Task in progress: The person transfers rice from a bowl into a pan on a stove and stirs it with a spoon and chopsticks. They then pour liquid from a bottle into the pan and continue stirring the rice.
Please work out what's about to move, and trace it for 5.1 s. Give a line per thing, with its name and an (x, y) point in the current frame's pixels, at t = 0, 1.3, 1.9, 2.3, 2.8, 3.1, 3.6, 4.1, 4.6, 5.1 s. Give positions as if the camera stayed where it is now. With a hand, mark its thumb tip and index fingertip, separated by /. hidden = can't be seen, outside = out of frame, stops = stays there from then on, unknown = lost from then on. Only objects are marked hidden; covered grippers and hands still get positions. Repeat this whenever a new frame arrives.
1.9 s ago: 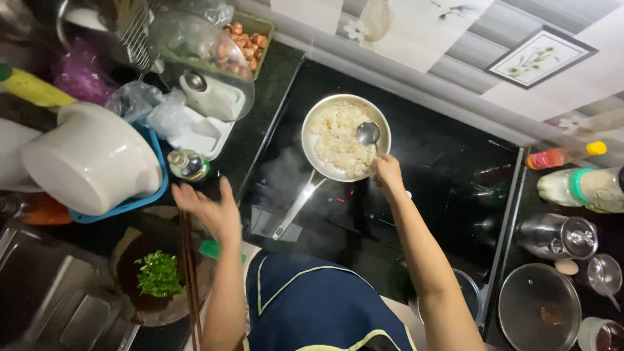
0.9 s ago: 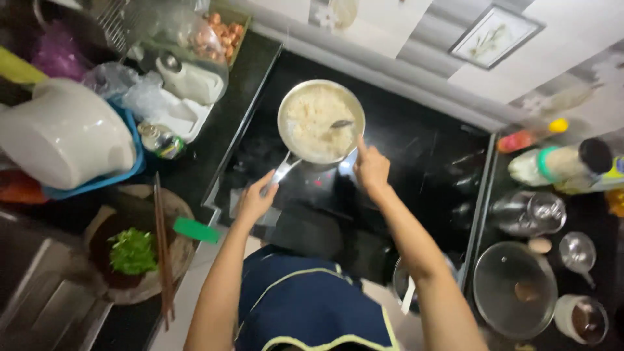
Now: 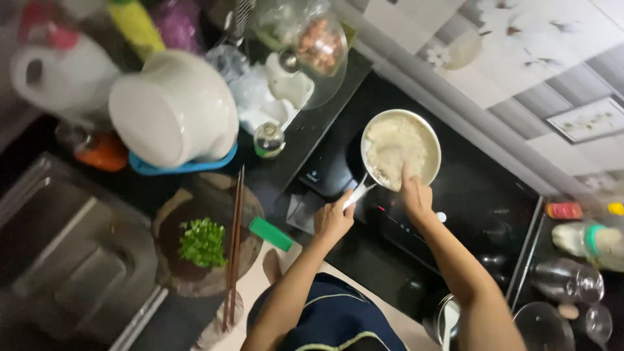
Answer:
metal spoon: (400, 158) (418, 144) (413, 173) (409, 139) (403, 167) (433, 136) (416, 141) (442, 159) (413, 169) (411, 196)
right hand: (406, 182)/(405, 157) (423, 179)/(429, 156) (421, 214)/(424, 187) (413, 173)/(418, 150) (415, 202)/(416, 174) (435, 171)/(441, 149) (423, 177)/(425, 153) (449, 190)/(454, 169) (415, 204)/(422, 185) (421, 231)/(426, 203)

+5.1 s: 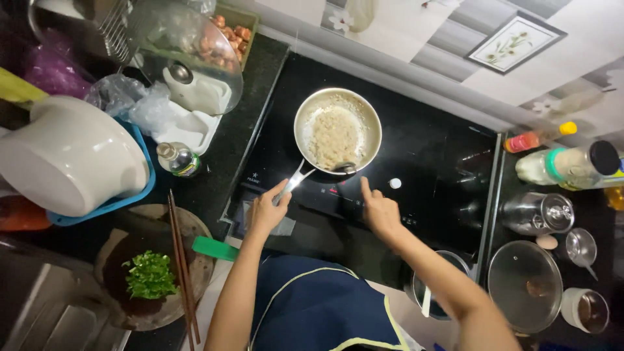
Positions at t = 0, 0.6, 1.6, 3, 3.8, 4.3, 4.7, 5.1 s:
metal spoon: (351, 170) (351, 105) (362, 155) (337, 125) (339, 144) (347, 167) (334, 112) (326, 148)
right hand: (371, 200)/(366, 172) (355, 136)/(358, 118) (376, 186)/(371, 162) (352, 162)/(351, 136) (358, 181)/(353, 152) (364, 200)/(358, 172) (344, 147)/(342, 121) (351, 180)/(342, 155)

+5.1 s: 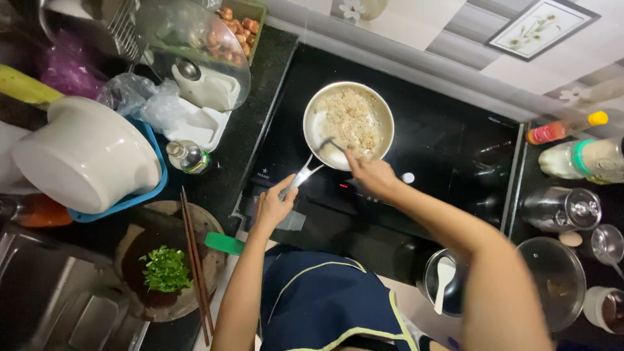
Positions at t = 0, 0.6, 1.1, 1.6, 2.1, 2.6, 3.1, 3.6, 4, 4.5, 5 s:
metal spoon: (331, 143) (380, 127) (371, 117) (375, 121) (373, 118) (367, 127) (331, 103) (374, 125) (366, 112) (356, 112) (329, 137)
right hand: (358, 174)/(349, 150) (388, 154)/(393, 138) (379, 146)/(382, 129) (383, 152)/(386, 138) (374, 151)/(380, 141) (372, 160)/(379, 143) (358, 134)/(344, 111) (396, 154)/(394, 128) (381, 146)/(381, 124) (348, 135)/(360, 127) (350, 168)/(344, 135)

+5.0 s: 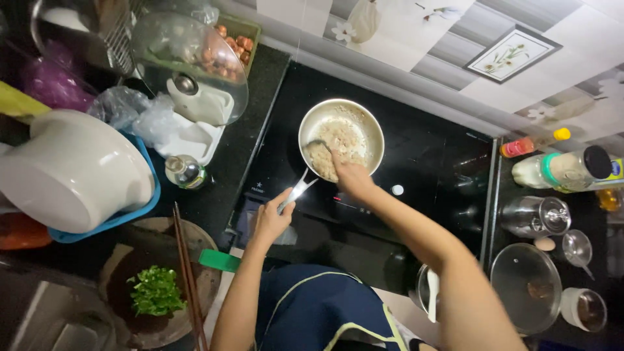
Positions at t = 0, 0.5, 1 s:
metal spoon: (321, 144) (338, 132) (326, 122)
right hand: (341, 175)/(335, 143) (355, 161)/(353, 138) (353, 136)/(350, 133)

